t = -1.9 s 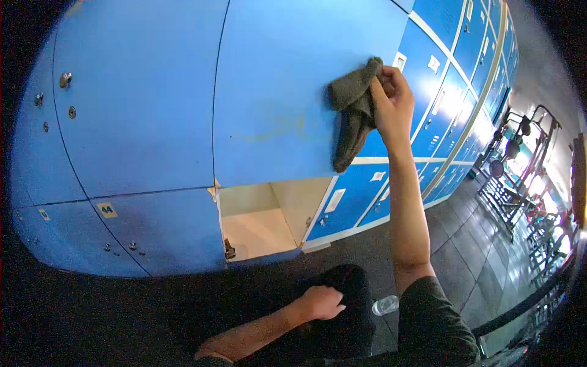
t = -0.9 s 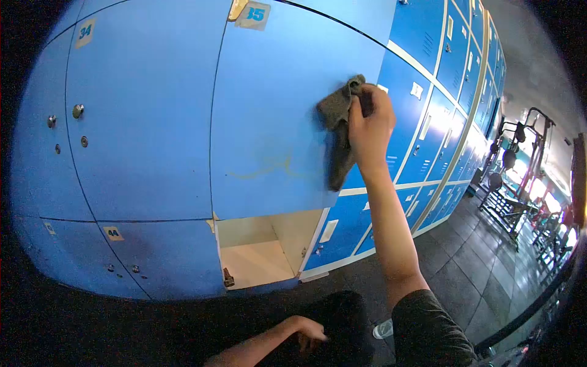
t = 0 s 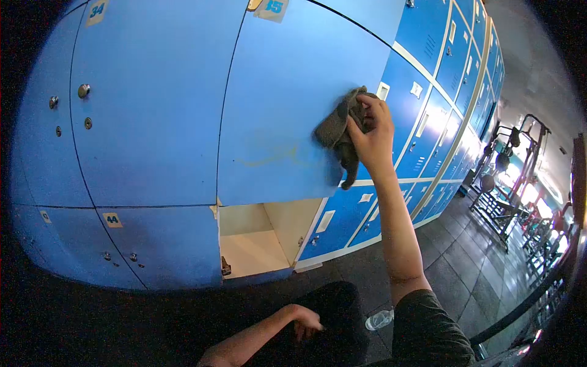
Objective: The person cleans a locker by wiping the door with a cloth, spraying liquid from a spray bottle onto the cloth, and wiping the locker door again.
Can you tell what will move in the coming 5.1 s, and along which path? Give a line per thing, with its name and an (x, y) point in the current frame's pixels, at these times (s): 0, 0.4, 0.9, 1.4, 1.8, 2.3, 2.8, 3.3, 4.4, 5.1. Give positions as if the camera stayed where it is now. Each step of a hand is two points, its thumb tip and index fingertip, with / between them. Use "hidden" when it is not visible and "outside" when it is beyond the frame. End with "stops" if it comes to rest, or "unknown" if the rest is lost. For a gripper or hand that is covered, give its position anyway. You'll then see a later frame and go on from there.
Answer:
dark olive cleaning cloth: (341, 131) (345, 123) (343, 137) (337, 131) (334, 137) (340, 128) (334, 128) (331, 125) (347, 127) (346, 134)
right hand: (353, 116)/(359, 98) (356, 120)/(355, 100) (361, 112)/(364, 103) (357, 101)/(360, 103) (355, 113)/(363, 102) (363, 101)/(364, 99) (351, 108)/(359, 104) (349, 102)/(364, 103) (364, 111)/(368, 100) (362, 106)/(357, 99)

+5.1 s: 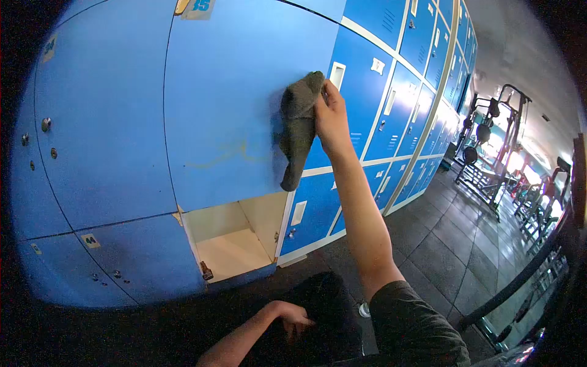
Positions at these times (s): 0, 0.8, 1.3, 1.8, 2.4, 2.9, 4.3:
right hand: (312, 89)/(307, 82) (314, 88)/(311, 80) (306, 84)/(308, 78) (307, 91)/(311, 80) (306, 102)/(313, 86) (309, 86)/(310, 79) (303, 92)/(306, 85)

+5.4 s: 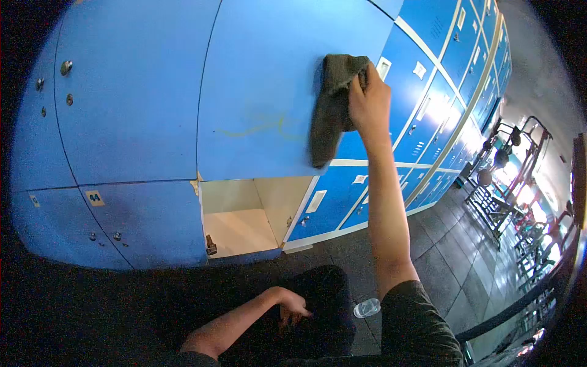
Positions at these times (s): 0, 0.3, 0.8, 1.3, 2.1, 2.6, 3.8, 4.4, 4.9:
dark olive cleaning cloth: (334, 101) (337, 109) (326, 103) (335, 110) (333, 113) (330, 112) (334, 112) (336, 110) (349, 123)
right hand: (351, 75)/(358, 67) (355, 85)/(360, 74) (355, 79)/(359, 68) (352, 90)/(357, 77) (351, 96)/(352, 83) (348, 94)/(364, 82) (356, 96)/(360, 80) (347, 100)/(369, 93) (362, 98)/(369, 90)

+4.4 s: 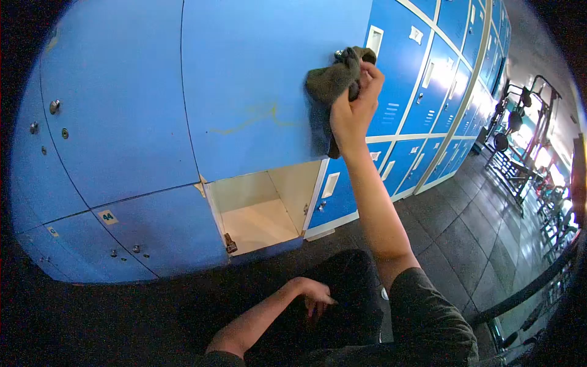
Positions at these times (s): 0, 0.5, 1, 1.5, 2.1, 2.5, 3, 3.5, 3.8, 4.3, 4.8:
dark olive cleaning cloth: (330, 88) (348, 100) (364, 240) (360, 280) (359, 274) (360, 272) hidden hidden hidden hidden (359, 262)
clear spray bottle with white trigger: (384, 294) (384, 294) (384, 294) (384, 294) (398, 267) (418, 195) (346, 199) (347, 198) (348, 200) (336, 207) (293, 226)
left hand: (333, 304)/(322, 309) (335, 303)/(321, 311) (346, 273)/(340, 253) (349, 290)/(359, 279) (346, 299)/(358, 280) (349, 293)/(359, 273) (347, 293)/(351, 268) (350, 295)/(352, 267) stops
right hand: (340, 76)/(363, 64) (357, 71)/(363, 61) (376, 240)/(382, 227) (416, 274)/(432, 258) (396, 255)/(400, 247) (412, 166)/(411, 159) (338, 180)/(339, 181) (340, 181)/(340, 183) (342, 182)/(342, 185) (327, 190)/(327, 190) (280, 214)/(283, 211)

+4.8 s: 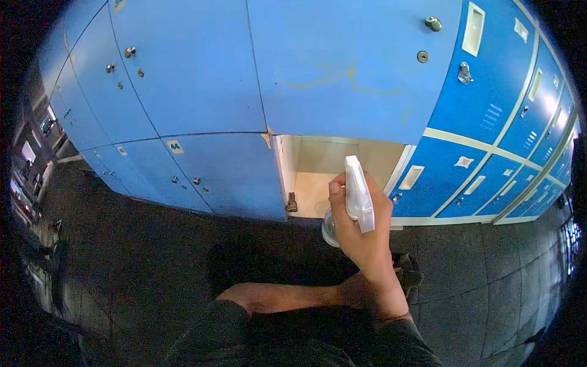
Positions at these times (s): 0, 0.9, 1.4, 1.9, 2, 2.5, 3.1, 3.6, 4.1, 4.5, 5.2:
dark olive cleaning cloth: (406, 272) (407, 273) (407, 273) (416, 283) (416, 282) (413, 274) (417, 279) (414, 276) stops
clear spray bottle with white trigger: (348, 206) (334, 208) (341, 206) (392, 193) (392, 193) (376, 201) (406, 195) (420, 192) (382, 194) (338, 200) (390, 191)
left hand: (379, 304)/(397, 280) (380, 304)/(397, 278) (382, 303)/(398, 275) (376, 304)/(395, 277) (372, 304)/(393, 278) (382, 293)/(393, 275) (374, 302)/(394, 275) stops
right hand: (334, 187)/(339, 185) (318, 194)/(325, 195) (326, 189)/(332, 188) (382, 171)/(384, 171) (381, 173)/(383, 173) (362, 185)/(365, 186) (396, 173)/(397, 173) (414, 171)/(416, 168) (372, 179)/(372, 177) (323, 192)/(327, 188) (381, 172)/(382, 172)

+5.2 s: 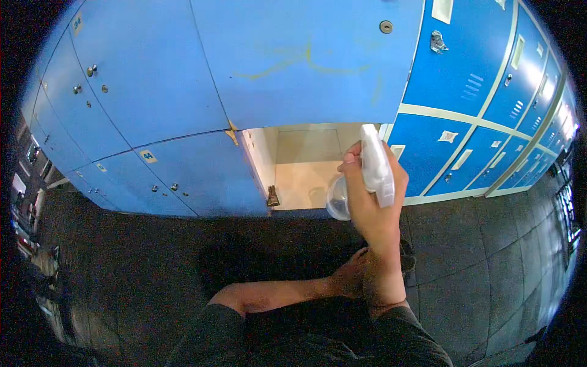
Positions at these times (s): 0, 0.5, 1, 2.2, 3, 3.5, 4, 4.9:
dark olive cleaning cloth: (407, 256) (410, 261) (388, 267) (380, 237) (321, 217) (363, 224) (344, 254) (367, 202)
clear spray bottle with white trigger: (360, 177) (386, 175) (470, 199) (429, 299) (411, 313) stops
left hand: (374, 289)/(385, 262) (369, 288)/(384, 260) (376, 288)/(388, 264) (374, 238)/(376, 220) (328, 211)/(339, 175) (324, 222)/(345, 187) (342, 235)/(352, 210) (346, 254)/(369, 229)
right hand: (350, 156)/(352, 156) (375, 152)/(378, 151) (462, 161)/(463, 158) (412, 302)/(448, 302) (336, 227)/(339, 217) (387, 240)/(391, 209) (379, 227)/(377, 222) (354, 208)/(359, 189)

